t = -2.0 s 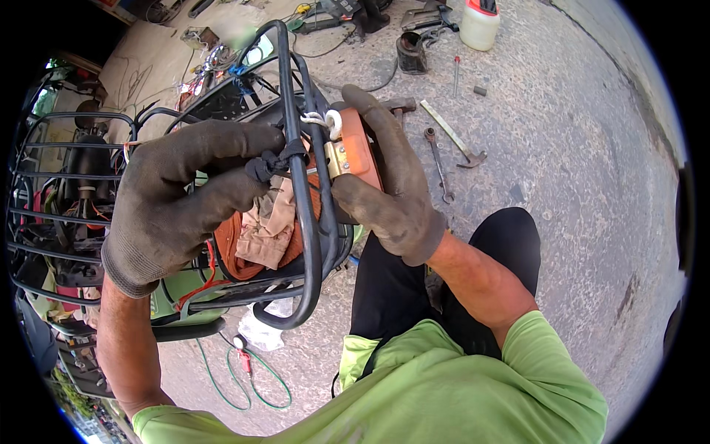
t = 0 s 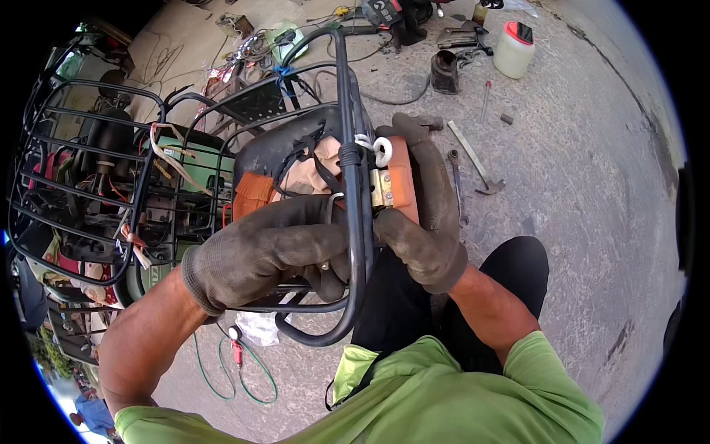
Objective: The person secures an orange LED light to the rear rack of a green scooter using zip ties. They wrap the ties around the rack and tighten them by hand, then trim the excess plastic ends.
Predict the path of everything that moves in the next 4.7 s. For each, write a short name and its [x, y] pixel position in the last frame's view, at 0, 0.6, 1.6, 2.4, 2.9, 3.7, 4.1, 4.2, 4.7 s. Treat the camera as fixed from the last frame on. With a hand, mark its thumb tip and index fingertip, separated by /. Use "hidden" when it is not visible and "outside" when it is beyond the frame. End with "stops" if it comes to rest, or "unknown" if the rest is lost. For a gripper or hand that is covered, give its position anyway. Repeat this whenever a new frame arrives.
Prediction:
orange LED light: [397, 183] [409, 182] [407, 179] [392, 181] [387, 178] [380, 174] stops
bent silver metal wrench: [331, 206] [343, 208] [352, 188] hidden hidden hidden hidden hidden hidden
left hand: [353, 231]/[363, 237] [360, 251]/[356, 233] [346, 209]/[346, 190] [330, 176]/[345, 188] [339, 165]/[352, 175] [335, 131]/[352, 146] [298, 134]/[297, 134] [299, 137]/[304, 139] [322, 94]/[338, 110]
right hand: [385, 219]/[408, 122] [389, 219]/[408, 128] [393, 214]/[408, 126] [368, 217]/[394, 132] [363, 210]/[397, 127] [356, 199]/[392, 120] stops

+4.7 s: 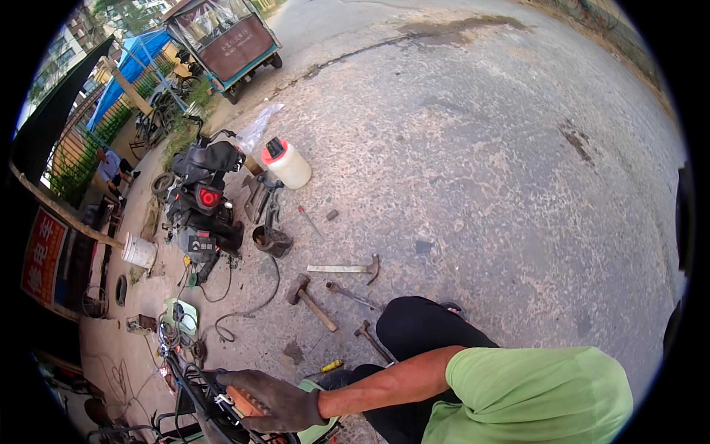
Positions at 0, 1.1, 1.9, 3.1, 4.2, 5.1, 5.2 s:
orange LED light: [245, 402] [245, 402] [244, 402] [245, 404] [262, 410] stops
left hand: [196, 387]/[213, 381] [183, 385]/[199, 377] [184, 399]/[204, 398] [204, 426]/[206, 418] outside/[210, 430] outside outside
right hand: [244, 421]/[223, 374] [244, 421]/[223, 374] [242, 420]/[221, 372] [243, 423]/[220, 375] [257, 365]/[254, 351] [206, 372]/[213, 387] [207, 376]/[219, 393]

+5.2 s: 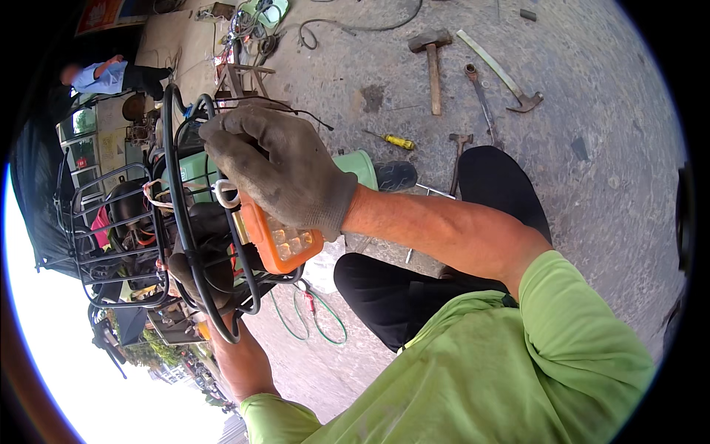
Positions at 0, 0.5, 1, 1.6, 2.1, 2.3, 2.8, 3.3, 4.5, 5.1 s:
bent silver metal wrench: hidden hidden hidden hidden hidden hidden hidden [218, 246] hidden [233, 218]
black tubular basket lid: [182, 222] [182, 222] [218, 241] [261, 183] [284, 156] [294, 155] [272, 169] [238, 203] [250, 190] [254, 186]
left hand: [159, 264]/[206, 218] [176, 249]/[219, 201] [179, 254]/[215, 213] [197, 233]/[210, 215] [196, 273]/[203, 230] [202, 290]/[204, 241] [185, 238]/[220, 217] [230, 226]/[246, 201] [252, 219]/[247, 183] [245, 220]/[239, 184]
right hand: [212, 147]/[227, 167] [213, 145]/[219, 147] [161, 196]/[164, 144] [162, 163]/[178, 117] [179, 132]/[188, 101] [180, 121]/[196, 93] [171, 120]/[185, 96] [170, 129]/[179, 118] [161, 136]/[180, 115] [169, 133]/[187, 108]

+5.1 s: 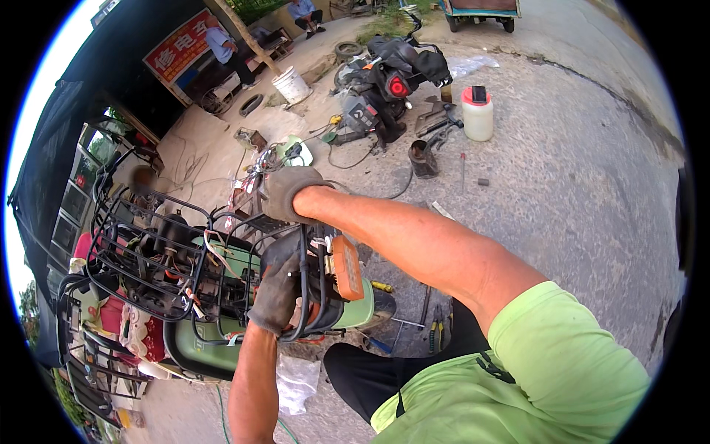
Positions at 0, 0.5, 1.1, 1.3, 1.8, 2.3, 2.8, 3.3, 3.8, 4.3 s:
bent silver metal wrench: [292, 273] [304, 266] [310, 264] [306, 267] [302, 269] [287, 275] hidden hidden hidden hidden
black tubular basket lid: [304, 264] [323, 255] [329, 249] [324, 252] [317, 256] [294, 264] [278, 272] stops
left hand: [299, 279]/[309, 251] [304, 258]/[312, 250] [308, 263]/[321, 247] [307, 271]/[316, 247] [311, 273]/[313, 250] [295, 258]/[314, 258] [291, 265]/[312, 277] [294, 288]/[304, 291] [289, 288]/[297, 297] [300, 309]/[303, 303]
right hand: [271, 200]/[280, 195] [272, 202]/[287, 197] [269, 202]/[287, 193] [270, 204]/[287, 194] [269, 203]/[284, 197] [269, 200]/[277, 198] [265, 205]/[269, 203] [263, 211]/[265, 209] stops

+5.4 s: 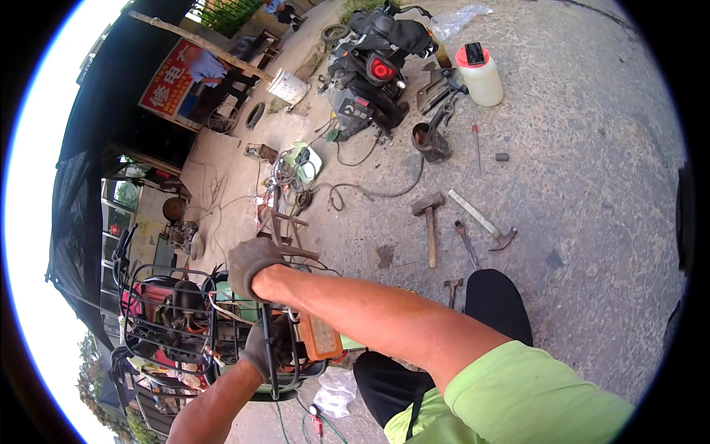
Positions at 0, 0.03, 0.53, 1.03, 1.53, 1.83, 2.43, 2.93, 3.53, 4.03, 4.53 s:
left hand: [281, 313]/[293, 319] [281, 314]/[292, 319] [280, 313]/[288, 311] [284, 316]/[292, 315] [283, 313]/[291, 312] [286, 344]/[297, 346] [301, 364]/[309, 353] [296, 345]/[308, 342] [299, 342]/[314, 343] [284, 330]/[309, 325] [311, 352]/[310, 332]

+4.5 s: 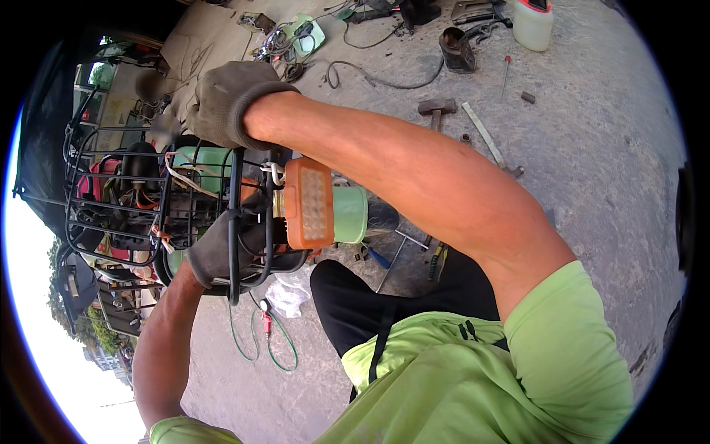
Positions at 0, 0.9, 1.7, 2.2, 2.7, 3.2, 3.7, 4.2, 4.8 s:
black tubular basket lid: [235, 189] [261, 183] [236, 205] stops
left hand: [283, 243]/[285, 216] [275, 267]/[291, 239] [275, 230]/[283, 210] [278, 234]/[285, 208] [279, 236]/[285, 212] [274, 224]/[280, 203] [271, 225]/[278, 210] [272, 225]/[276, 203] [288, 243]/[291, 213]
right hand: [204, 111]/[221, 107] [203, 107]/[224, 101] [316, 248]/[320, 147] [312, 249]/[320, 141] [307, 246]/[314, 141] [304, 252]/[312, 140] [284, 246]/[297, 141] [285, 242]/[299, 139] [287, 239]/[301, 140]

